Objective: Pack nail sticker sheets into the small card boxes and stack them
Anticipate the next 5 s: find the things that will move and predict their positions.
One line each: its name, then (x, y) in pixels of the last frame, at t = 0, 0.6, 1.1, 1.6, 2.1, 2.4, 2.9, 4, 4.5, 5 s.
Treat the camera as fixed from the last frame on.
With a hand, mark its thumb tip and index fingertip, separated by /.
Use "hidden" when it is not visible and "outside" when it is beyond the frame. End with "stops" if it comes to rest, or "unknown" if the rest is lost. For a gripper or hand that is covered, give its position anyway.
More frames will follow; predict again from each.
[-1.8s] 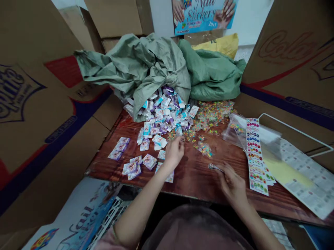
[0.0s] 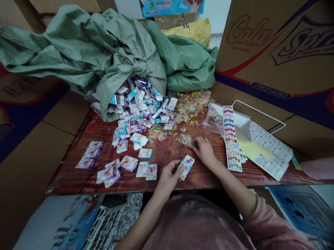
small blue and white card box: (185, 167) (187, 167) (187, 170) (187, 171) (186, 173) (188, 173) (186, 174) hidden (143, 168) (143, 168)
long nail sticker strip: (231, 138) (231, 138) (231, 138) (231, 138) (231, 138) (231, 138) (231, 138) (234, 129) (202, 140) (206, 160)
left hand: (186, 166)/(185, 162) (188, 166)/(186, 164) (190, 167)/(187, 165) (188, 163)/(186, 164) (187, 163)/(186, 164) (189, 166)/(189, 164) (188, 165)/(187, 165) (150, 161)/(146, 153) (202, 149)/(199, 144) (207, 158)/(201, 152)
right hand: (191, 145)/(192, 146) (192, 159)/(189, 158) (191, 163)/(189, 166) (191, 166)/(187, 165) (190, 167)/(186, 167) (190, 164)/(189, 164) (191, 171)/(185, 166) (237, 148)/(235, 148) (203, 173)/(198, 172) (208, 161)/(203, 156)

